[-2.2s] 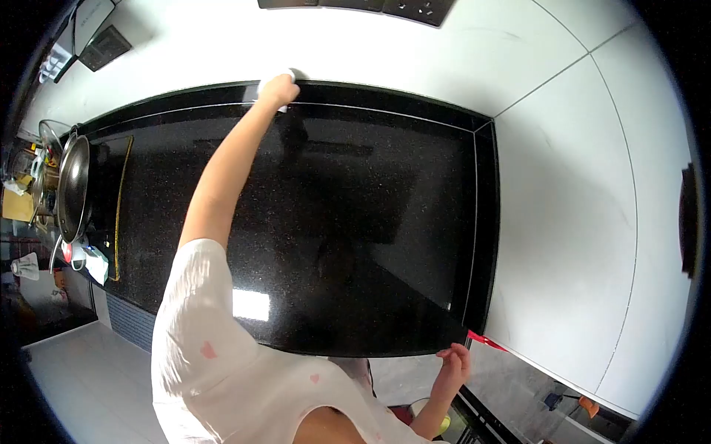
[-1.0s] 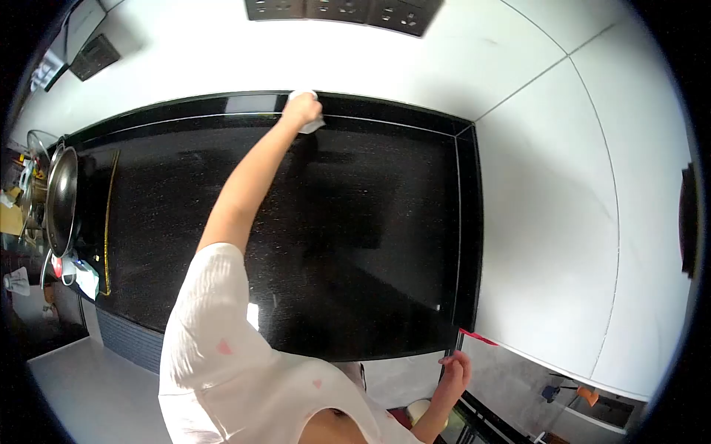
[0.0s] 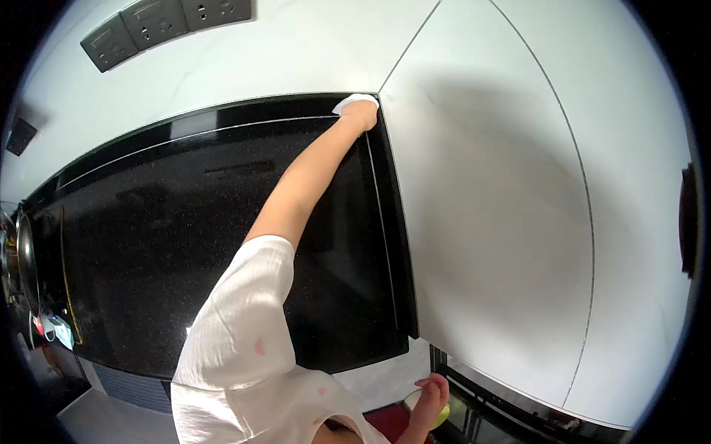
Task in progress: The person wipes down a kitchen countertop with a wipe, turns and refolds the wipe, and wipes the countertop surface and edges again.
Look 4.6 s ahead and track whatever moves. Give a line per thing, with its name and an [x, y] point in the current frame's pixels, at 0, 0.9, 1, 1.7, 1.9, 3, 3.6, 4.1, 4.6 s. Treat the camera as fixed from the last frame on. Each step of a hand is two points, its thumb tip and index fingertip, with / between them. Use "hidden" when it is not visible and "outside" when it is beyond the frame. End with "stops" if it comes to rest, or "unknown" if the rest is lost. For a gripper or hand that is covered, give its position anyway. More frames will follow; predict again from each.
white cleaning wipe: [355, 105] [232, 116] [186, 126] [343, 95] [351, 94] [254, 111] [350, 107] [356, 151] [349, 105]
left hand: [367, 115]/[365, 117] [239, 113]/[239, 111] [194, 123]/[193, 121] [359, 104]/[356, 101] [359, 100]/[359, 99] [267, 114]/[267, 109] [360, 117]/[360, 116] [366, 164]/[364, 159] [361, 116]/[359, 112]

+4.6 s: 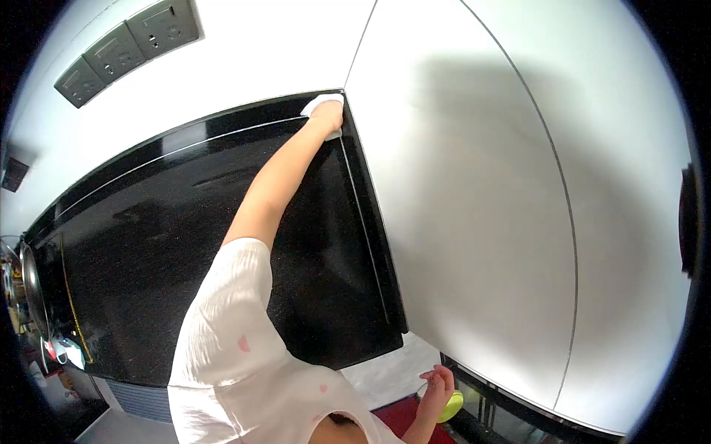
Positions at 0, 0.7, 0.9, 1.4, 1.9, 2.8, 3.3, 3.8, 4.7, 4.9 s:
white cleaning wipe: [323, 108] [341, 179] [335, 161] [330, 116] [347, 135] [399, 355] [292, 200] [314, 120] [352, 218] [364, 260]
left hand: [336, 118]/[334, 114] [350, 192]/[350, 188] [356, 164]/[355, 170] [339, 106]/[345, 100] [361, 150]/[367, 153] [403, 367]/[411, 352] [298, 211]/[297, 190] [326, 116]/[319, 112] [357, 229]/[368, 218] [378, 266]/[380, 264]
right hand: [436, 375]/[436, 367] [425, 382]/[425, 373] [427, 388]/[426, 380] [443, 384]/[443, 377] [439, 381]/[438, 374] outside [403, 430]/[402, 425] [444, 406]/[443, 400] [416, 428]/[414, 423] [408, 440]/[407, 436]

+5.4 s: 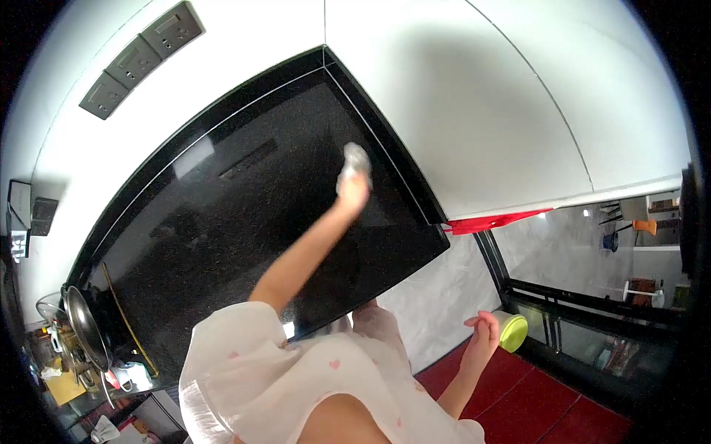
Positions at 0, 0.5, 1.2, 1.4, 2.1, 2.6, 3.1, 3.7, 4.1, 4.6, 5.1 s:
white cleaning wipe: [354, 163] [319, 75] [394, 179] [413, 217] [338, 93] [400, 180] [371, 181] [375, 145] [427, 232] [429, 229] [430, 225]
left hand: [358, 160]/[365, 156] [325, 72]/[325, 65] [406, 180]/[404, 171] [425, 226]/[425, 217] [350, 95]/[345, 84] [408, 167]/[407, 160] [382, 181]/[376, 163] [384, 149]/[387, 136] [435, 237]/[436, 221] [440, 227]/[429, 212] [441, 223]/[439, 220]
right hand: [483, 321]/[479, 315] [502, 293]/[499, 287] [485, 312]/[481, 306] [485, 318]/[481, 311] [507, 309]/[503, 303] [492, 320]/[486, 316] [487, 356]/[483, 351] [532, 312]/[529, 307] [526, 296]/[521, 290] [530, 295]/[525, 292] [534, 293]/[530, 288]

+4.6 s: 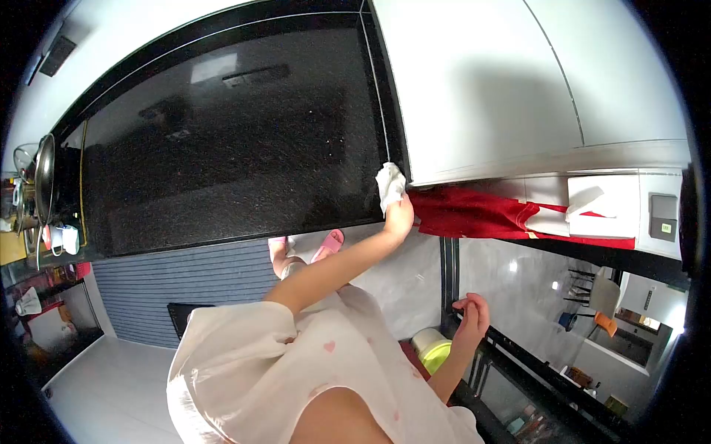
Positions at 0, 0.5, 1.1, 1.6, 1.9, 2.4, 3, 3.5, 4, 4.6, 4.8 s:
white cleaning wipe: [390, 185] [391, 178] [393, 119] [399, 174] [394, 184] [217, 119] [78, 158] [72, 115] [83, 96] [150, 49] [184, 34]
left hand: [401, 188]/[396, 168] [403, 182]/[402, 177] [390, 136]/[406, 121] [411, 182]/[419, 161] [403, 196]/[415, 180] [220, 125]/[221, 98] [66, 164]/[78, 147] [73, 100]/[68, 106] [85, 90]/[84, 90] [154, 45]/[148, 37] [191, 32]/[188, 21]
right hand: [472, 302]/[468, 297] [477, 302]/[475, 294] [477, 303]/[473, 295] [475, 307]/[473, 298] [478, 303]/[476, 294] [436, 257]/[431, 250] [135, 170]/[133, 167] [113, 165]/[113, 164] [129, 168]/[130, 167] [194, 178]/[195, 174] [260, 176]/[255, 172]

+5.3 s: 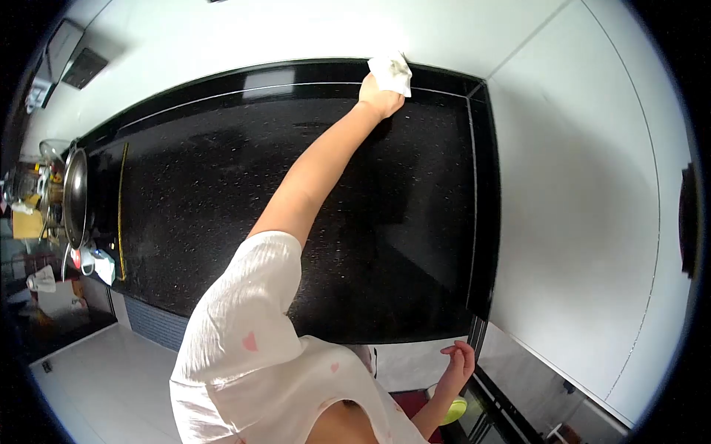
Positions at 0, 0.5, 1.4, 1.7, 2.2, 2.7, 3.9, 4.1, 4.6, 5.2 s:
white cleaning wipe: [391, 72] [451, 84] [484, 102] [490, 161] [476, 306] [484, 349] [109, 130] [118, 118] [151, 105] [316, 66]
left hand: [403, 84]/[405, 68] [459, 97]/[463, 83] [489, 112]/[494, 110] [493, 173]/[500, 165] [475, 314]/[487, 305] [479, 341]/[484, 340] [111, 118]/[113, 123] [122, 109]/[121, 112] [155, 95]/[157, 99] [328, 64]/[329, 65]
right hand: [459, 350]/[457, 342] [475, 352]/[473, 346] [479, 358]/[478, 353] [476, 371]/[475, 365] [456, 400]/[456, 394] [444, 418]/[445, 412] [267, 315]/[263, 307] [256, 311]/[255, 305] [262, 315]/[259, 309] [407, 364]/[406, 357]

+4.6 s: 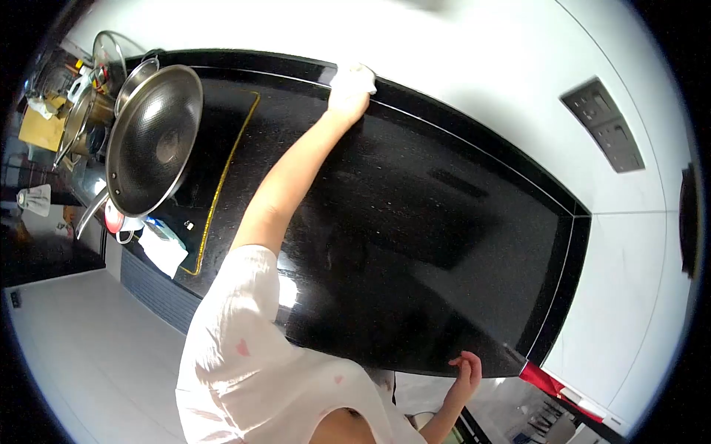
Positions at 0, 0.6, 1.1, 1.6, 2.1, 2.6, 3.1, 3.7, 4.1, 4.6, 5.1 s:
white cleaning wipe: [353, 81] [527, 162] [579, 206] [589, 214] [578, 262] [546, 347] [538, 372] [378, 156] [278, 96] [268, 70] [282, 68]
left hand: [369, 74]/[365, 80] [537, 167]/[531, 164] [581, 211]/[582, 208] [588, 223]/[587, 217] [575, 269]/[581, 267] [547, 346]/[554, 342] [534, 378]/[531, 378] [399, 154]/[400, 152] [285, 79]/[291, 83] [281, 61]/[280, 62] [296, 57]/[294, 64]
right hand: [467, 359]/[462, 354] [508, 390]/[508, 385] [526, 406]/[525, 402] [528, 408]/[526, 405] [526, 413]/[526, 409] [523, 425]/[523, 421] [527, 427]/[527, 423] [514, 373]/[510, 366] [485, 362]/[480, 356] stops

